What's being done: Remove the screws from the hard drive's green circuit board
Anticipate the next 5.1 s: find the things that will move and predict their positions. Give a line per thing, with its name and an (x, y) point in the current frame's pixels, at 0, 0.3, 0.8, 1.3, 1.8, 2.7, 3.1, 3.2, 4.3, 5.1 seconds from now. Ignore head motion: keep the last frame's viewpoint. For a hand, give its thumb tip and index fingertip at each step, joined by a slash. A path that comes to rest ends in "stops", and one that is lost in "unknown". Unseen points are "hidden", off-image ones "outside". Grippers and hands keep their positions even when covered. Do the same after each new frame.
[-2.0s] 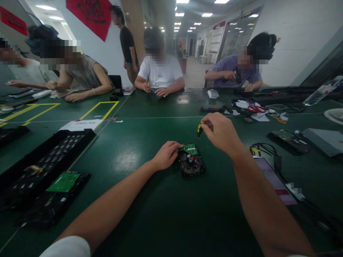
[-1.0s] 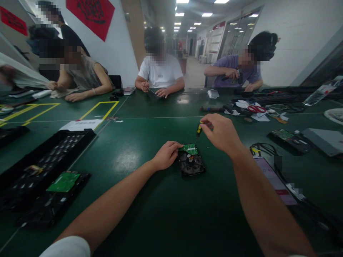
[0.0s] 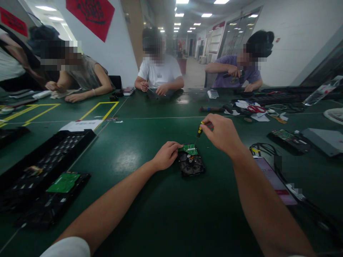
black and yellow screwdriver: (200, 131) (199, 132) (200, 132) (200, 133) (196, 133) (196, 134) (198, 134) (198, 134) (198, 135) (194, 135)
right hand: (203, 125)/(203, 125) (202, 125)/(203, 127) (201, 125)/(201, 123) (196, 126)/(197, 129) (195, 126)/(192, 129) (194, 125)/(193, 129) (195, 127)/(200, 130) (195, 127)/(200, 130) (194, 127)/(199, 130) (192, 128)/(192, 130)

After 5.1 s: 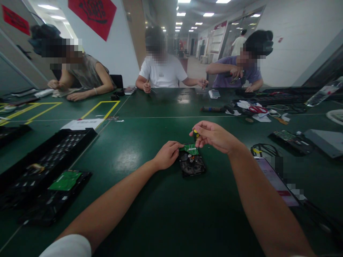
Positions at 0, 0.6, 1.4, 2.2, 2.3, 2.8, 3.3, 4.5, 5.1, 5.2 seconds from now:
black and yellow screwdriver: (195, 135) (202, 133) (199, 133) (196, 134) (197, 132) (199, 134) (197, 135) (199, 133) (195, 132) (196, 132)
right hand: (193, 128)/(194, 130) (198, 125)/(200, 125) (197, 126)/(197, 126) (194, 126)/(190, 129) (195, 125)/(191, 127) (196, 127)/(200, 129) (195, 128)/(193, 133) (196, 124)/(197, 128) stops

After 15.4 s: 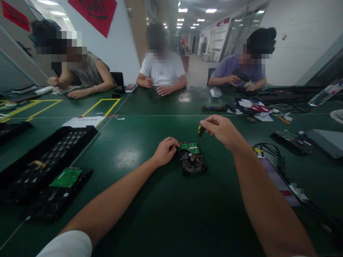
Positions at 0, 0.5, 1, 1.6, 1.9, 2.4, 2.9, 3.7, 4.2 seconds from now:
right hand: (200, 123)/(203, 125) (200, 123)/(197, 126) (199, 126)/(200, 127) (197, 126)/(195, 128) (197, 127)/(196, 127) (198, 126)/(198, 126) (197, 125)/(196, 125) (200, 123)/(196, 124) (199, 125)/(202, 126)

